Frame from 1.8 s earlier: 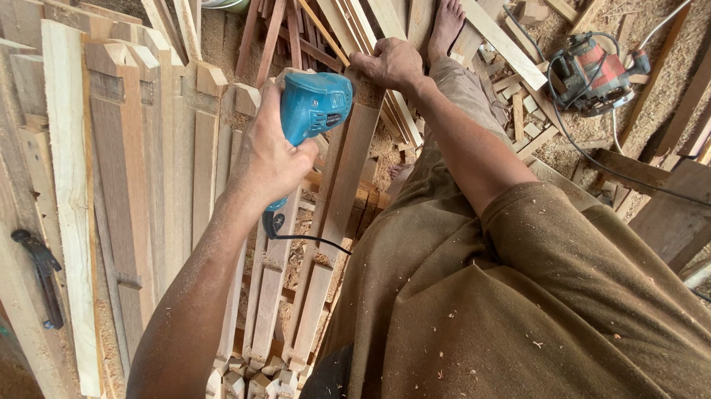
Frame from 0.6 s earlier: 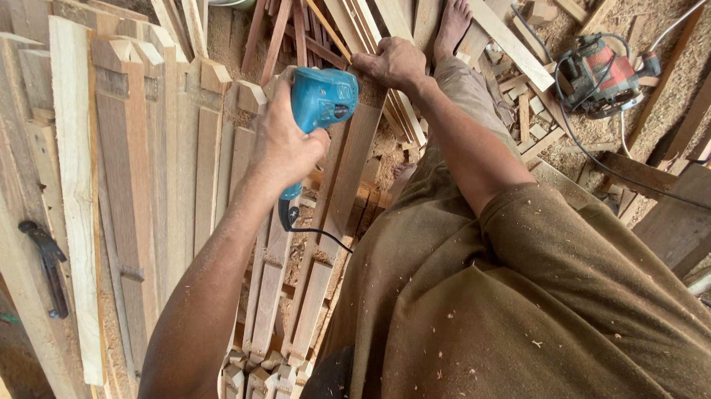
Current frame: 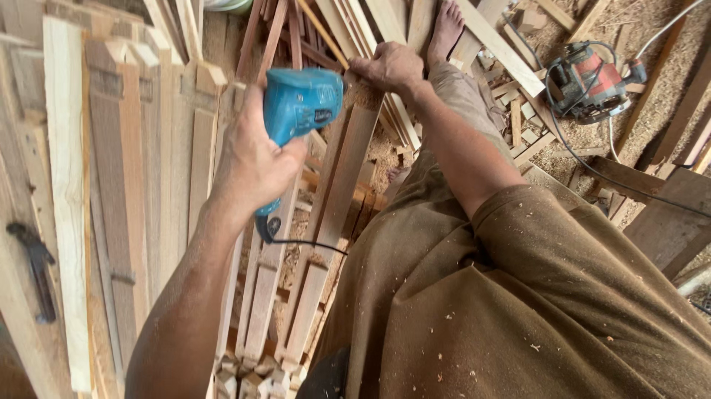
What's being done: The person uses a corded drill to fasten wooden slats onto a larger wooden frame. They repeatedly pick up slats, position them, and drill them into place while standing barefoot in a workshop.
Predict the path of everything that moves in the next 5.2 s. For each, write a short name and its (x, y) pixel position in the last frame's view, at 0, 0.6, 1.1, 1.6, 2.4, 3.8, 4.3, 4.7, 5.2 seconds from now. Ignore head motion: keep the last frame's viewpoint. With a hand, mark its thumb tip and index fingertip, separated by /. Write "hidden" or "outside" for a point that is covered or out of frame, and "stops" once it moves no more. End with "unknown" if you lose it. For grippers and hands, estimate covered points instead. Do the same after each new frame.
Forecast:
teal corded drill: (298, 114) (308, 116) (313, 114) (320, 91) (198, 152) outside outside outside outside
notched wooden slat: (328, 227) (326, 228) (326, 228) (321, 211) (325, 185) (308, 260) (309, 259) (309, 233) (308, 232)
left hand: (296, 143)/(277, 94) (304, 144)/(276, 87) (309, 142)/(285, 86) (321, 120)/(299, 75) (222, 182)/(175, 143) outside outside outside outside
right hand: (348, 60)/(375, 68) (346, 60)/(371, 66) (345, 58)/(371, 67) (342, 52)/(371, 61) (330, 49)/(360, 53) (328, 251)/(287, 224) (328, 253)/(290, 226) (332, 235)/(291, 211) (328, 229)/(287, 214)

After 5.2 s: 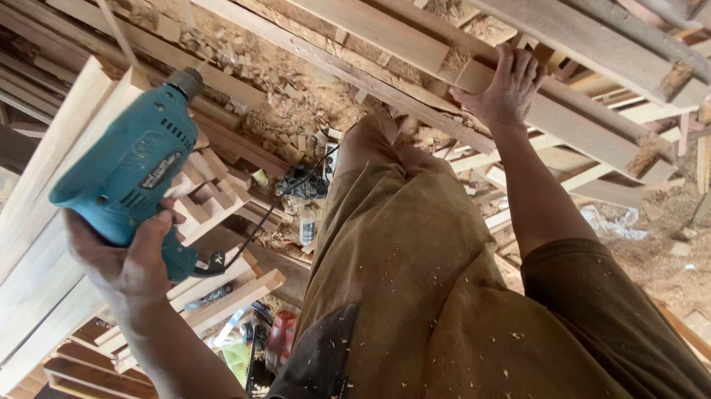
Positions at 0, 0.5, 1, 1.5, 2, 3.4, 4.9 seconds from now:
teal corded drill: (133, 172) (135, 109) outside outside outside outside outside
notched wooden slat: (455, 64) (456, 63) outside outside (444, 37) (484, 39) (476, 19)
left hand: (158, 216)/(112, 172) (150, 150)/(112, 110) outside outside (223, 1)/outside (245, 35)/outside (271, 23)/outside
right hand: (452, 94)/(499, 43) (453, 96)/(501, 39) outside (331, 17)/outside (366, 39)/outside (359, 47)/outside (344, 41)/outside

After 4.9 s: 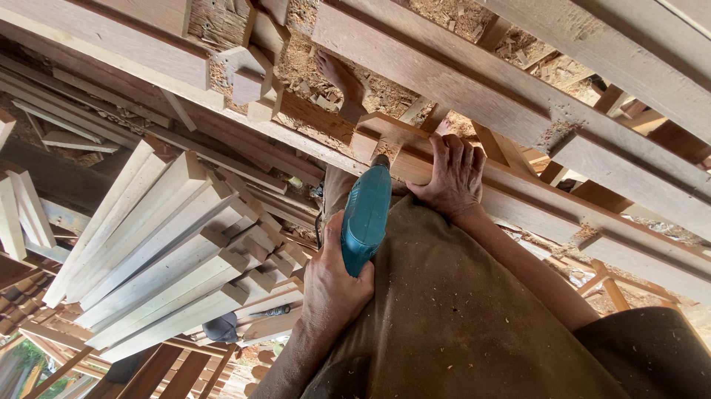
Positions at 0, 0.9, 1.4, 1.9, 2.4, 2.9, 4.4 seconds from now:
teal corded drill: (366, 216) (357, 240) (361, 224) (362, 221) (368, 210) (368, 206) (369, 216)
notched wooden slat: (550, 216) (552, 221) (552, 222) (553, 220) (556, 218) (554, 218) (573, 235)
left hand: (364, 261)/(342, 208) (351, 288)/(326, 230) (353, 275)/(326, 221) (356, 272)/(330, 218) (363, 259)/(341, 205) (364, 252)/(342, 199) (365, 257)/(345, 210)

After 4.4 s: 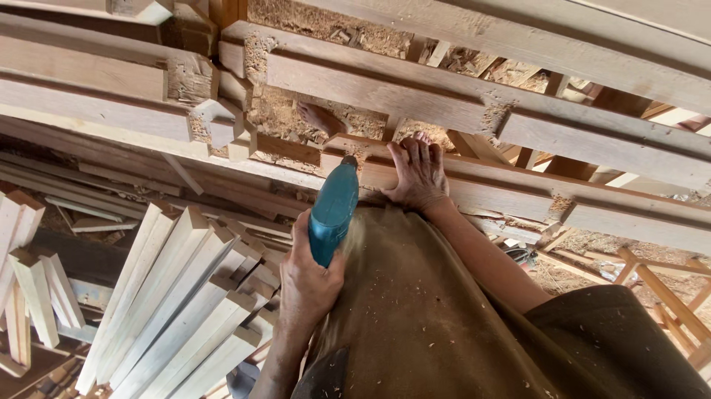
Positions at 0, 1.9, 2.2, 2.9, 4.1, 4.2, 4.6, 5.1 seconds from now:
teal corded drill: (333, 211) hidden (102, 151) (212, 308) (266, 317) (268, 319) (271, 325) (270, 329)
notched wooden slat: (539, 199) (450, 228) (440, 232) (489, 236) outside stops
right hand: (377, 192)/(393, 140) (297, 202)/(315, 152) (379, 213)/(406, 177) (440, 201)/(463, 168) unknown

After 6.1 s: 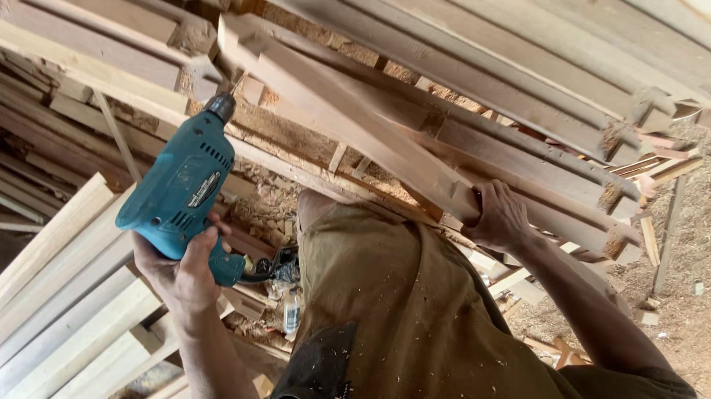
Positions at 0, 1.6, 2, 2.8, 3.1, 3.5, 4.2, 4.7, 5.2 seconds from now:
teal corded drill: (180, 188) (203, 201) (219, 194) (236, 208) (237, 219) (234, 223) (236, 199) (240, 196) (245, 188)
notched wooden slat: (433, 177) (415, 198) (415, 198) (401, 202) (437, 217) (438, 219) (402, 196) stops
left hand: (208, 229)/(170, 197) (227, 235)/(189, 209) (243, 228)/(211, 203) (247, 250)/(220, 215) (244, 260)/(222, 224) (237, 261)/(219, 229) (224, 235)/(210, 194) (229, 234)/(214, 189) (237, 228)/(227, 177)

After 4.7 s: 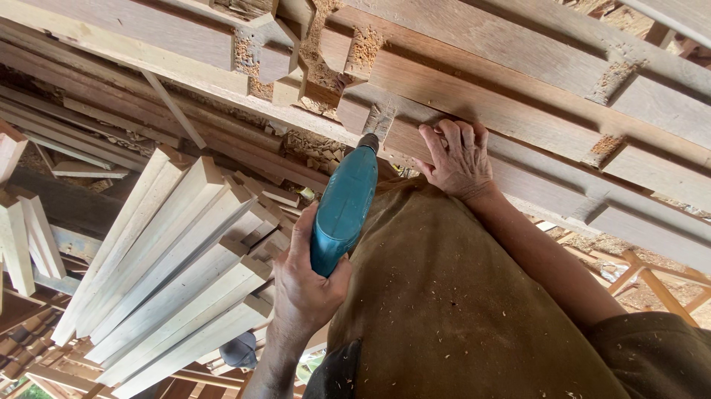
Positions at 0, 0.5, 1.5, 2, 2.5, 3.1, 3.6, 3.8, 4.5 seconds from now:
teal corded drill: (343, 207) (353, 204) (356, 191) (355, 185) (352, 190) (353, 189) (355, 177) (355, 181) (354, 188)
notched wooden slat: (555, 191) (555, 191) (547, 178) (548, 171) stops
left hand: (341, 256)/(313, 203) (352, 254)/(331, 195) (358, 246)/(326, 183) (357, 238)/(328, 179) (353, 243)/(324, 182) (352, 241)/(322, 183) (356, 228)/(329, 175) (356, 232)/(325, 176) (351, 244)/(320, 185)

